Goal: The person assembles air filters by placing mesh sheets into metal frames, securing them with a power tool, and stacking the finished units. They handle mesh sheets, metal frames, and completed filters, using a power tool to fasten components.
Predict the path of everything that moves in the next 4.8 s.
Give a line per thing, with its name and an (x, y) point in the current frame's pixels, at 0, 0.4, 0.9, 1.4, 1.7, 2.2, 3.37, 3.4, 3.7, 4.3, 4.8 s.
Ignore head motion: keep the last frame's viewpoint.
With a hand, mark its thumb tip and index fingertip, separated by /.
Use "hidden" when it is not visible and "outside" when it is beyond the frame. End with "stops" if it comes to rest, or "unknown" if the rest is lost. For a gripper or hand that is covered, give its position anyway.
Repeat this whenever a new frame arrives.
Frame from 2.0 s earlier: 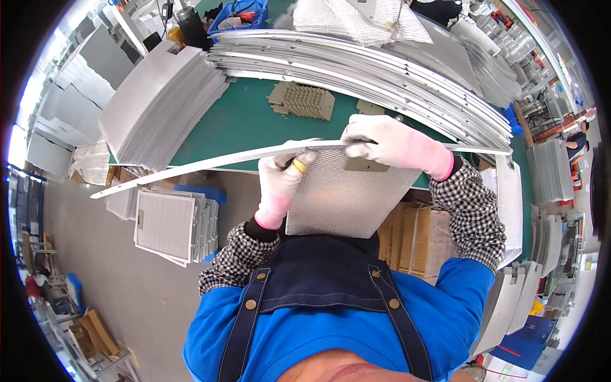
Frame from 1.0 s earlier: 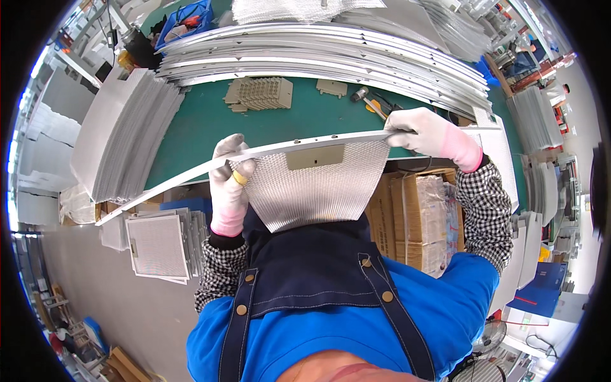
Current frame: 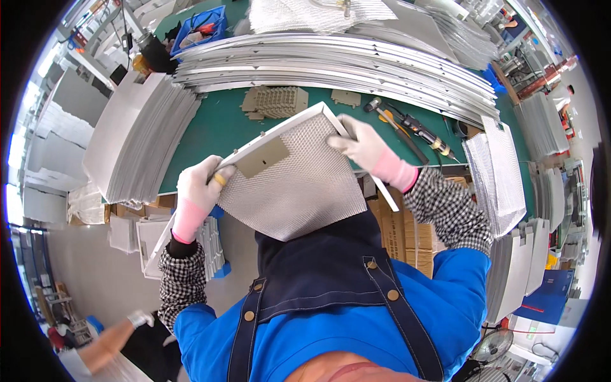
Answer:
metal mesh filter with aluminium frame: (291, 180) (299, 183) (315, 136) (344, 128) (348, 120) (324, 60) (302, 210) (301, 209) (292, 215) (295, 213) (294, 221)
left hand: (232, 169)/(222, 171) (236, 162)/(232, 159) (264, 96)/(259, 95) (279, 173)/(277, 165) (278, 174)/(275, 159) (236, 169)/(221, 144) (268, 168)/(267, 160) (274, 166)/(273, 158) (269, 183)/(268, 172) (295, 168)/(292, 157) (315, 182)/(320, 167)
right hand: (326, 139)/(330, 136) (355, 186)/(352, 174) (388, 143)/(380, 133) (415, 147)/(406, 138) (418, 130)/(416, 115) (439, 76)/(436, 45) (329, 159)/(326, 153) (323, 159)/(319, 152) (304, 165)/(300, 158) (344, 159)/(340, 150) (347, 173)/(352, 178)

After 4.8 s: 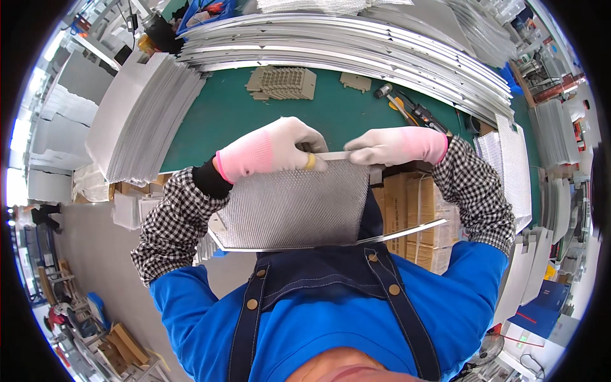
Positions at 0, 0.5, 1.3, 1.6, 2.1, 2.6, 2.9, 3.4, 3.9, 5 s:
metal mesh filter with aluminium frame: (291, 205) (284, 206) (343, 104) (331, 163) (306, 167) (340, 166) (339, 168) (345, 177) (342, 176) (336, 172)
left hand: (315, 167)/(322, 152) (290, 158)/(294, 122) (247, 69)/(250, 65) (258, 127)/(245, 104) (295, 118)/(283, 102) (312, 127)/(307, 114) (303, 122)/(304, 100) (348, 130)/(312, 72) (311, 147)/(318, 130) (294, 102)/(303, 101)
right hand: (350, 160)/(355, 166) (390, 135)/(385, 122) (433, 105)/(432, 89) (379, 101)/(375, 98) (312, 107)/(312, 95) (383, 127)/(379, 112) (341, 124)/(338, 112) (366, 133)/(356, 122) (367, 146)/(343, 130) (329, 144)/(319, 100)

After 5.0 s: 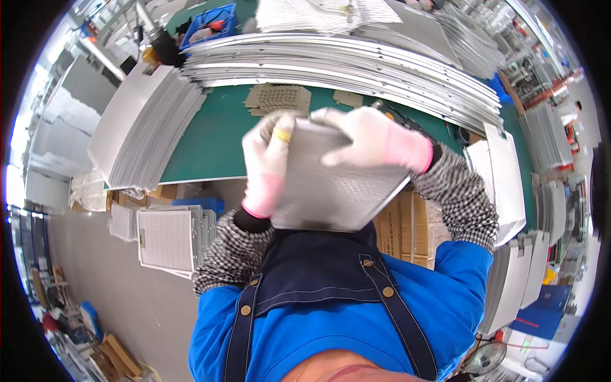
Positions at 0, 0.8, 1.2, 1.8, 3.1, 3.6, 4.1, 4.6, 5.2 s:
metal mesh filter with aluminium frame: (329, 181) (231, 114) (228, 111) (227, 113) (243, 104) (245, 101) (243, 100) (238, 104) (228, 115)
mallet with yellow tip and black handle: (380, 107) (382, 110) (359, 53) (363, 84) (384, 116) stops
orange power screwdriver with grey screw feeder: outside outside outside outside outside outside (394, 24) (306, 9) outside
left hand: (291, 116)/(300, 115) (333, 92)/(308, 66) (325, 93)/(307, 78) (328, 87)/(311, 69) (345, 95)/(330, 89) (344, 93)/(339, 74) (343, 100)/(338, 92) (342, 98)/(333, 77) (328, 108)/(317, 83)
right hand: (323, 155)/(314, 115) (391, 90)/(380, 87) (355, 78)/(349, 52) (364, 87)/(367, 82) unknown

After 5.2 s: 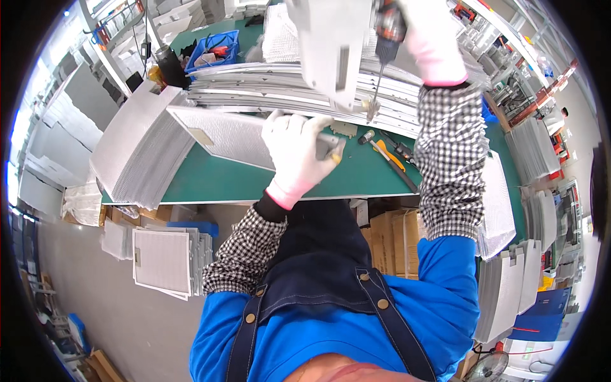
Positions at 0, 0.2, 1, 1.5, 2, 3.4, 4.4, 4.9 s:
metal mesh filter with aluminium frame: (243, 139) (232, 135) (247, 119) (250, 108) (266, 133) (271, 128) (233, 126) (221, 111)
orange power screwdriver with grey screw feeder: (363, 38) (385, 61) (381, 68) (373, 66) (368, 66) (359, 65) (412, 60) (389, 51)
left hand: (336, 139)/(328, 116) (328, 131)/(308, 84) (333, 119)/(338, 70) (327, 89)/(328, 48) (331, 89)/(317, 62) (321, 87)/(307, 64) (324, 115)/(309, 84) (336, 93)/(350, 40)
right hand: outside (388, 38)/(390, 31) (377, 58)/(391, 42) (366, 59)/(380, 43) (367, 51)/(382, 36) (357, 53)/(374, 35) (399, 49)/(416, 38) (376, 45)/(388, 33)

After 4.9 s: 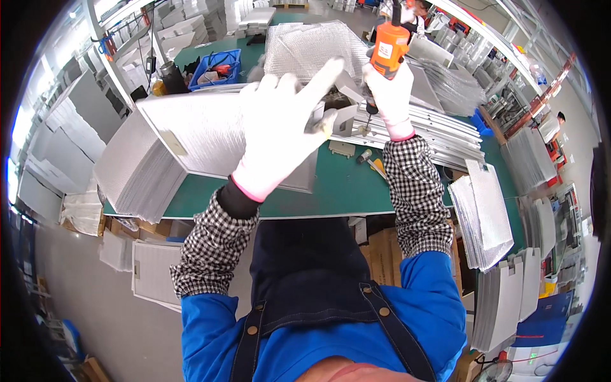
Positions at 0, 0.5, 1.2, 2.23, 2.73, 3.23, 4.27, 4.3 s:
metal mesh filter with aluminium frame: (220, 134) (243, 152) (250, 148) (236, 157) (252, 203) (315, 210) (299, 239) (303, 239)
orange power screwdriver with grey screw feeder: (374, 72) (381, 52) (318, 76) (382, 69) (365, 90) (345, 115) (361, 153) (365, 153)
left hand: (324, 116)/(335, 65) (326, 153)/(323, 128) (335, 148)/(331, 127) (302, 174)/(266, 138) (177, 184)/(175, 173) (288, 178)/(285, 162) (316, 212)/(313, 202) (317, 212)/(314, 203)
right hand: (361, 67)/(372, 55) outside outside (430, 2)/(420, 1) unknown

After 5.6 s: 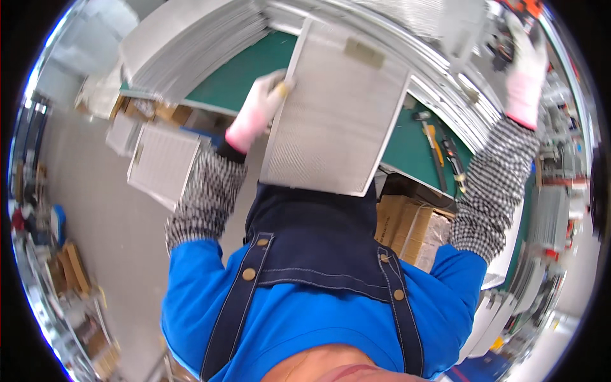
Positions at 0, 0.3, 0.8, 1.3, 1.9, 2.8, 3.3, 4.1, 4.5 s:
metal mesh filter with aluminium frame: (334, 110) (333, 95) (385, 130) (399, 129) (357, 96) (369, 108) (375, 97) (367, 99) (329, 23)
mallet with yellow tip and black handle: (432, 145) (432, 145) (432, 145) (432, 145) (432, 145) (468, 19) outside outside (510, 23)
left hand: (294, 81)/(295, 78) (290, 39)/(290, 37) (297, 28)/(322, 37) (335, 61)/(341, 53) (244, 15)/(254, 4) (338, 39)/(342, 26) (337, 41)/(341, 30) (326, 46)/(332, 35) outside
right hand: (513, 19)/(513, 11) (516, 43)/(517, 27) (468, 111)/(467, 102) (484, 155)/(474, 146) (452, 144)/(454, 141) (510, 82)/(507, 58) (419, 21)/outside (469, 48)/(470, 23) (487, 57)/(488, 33)

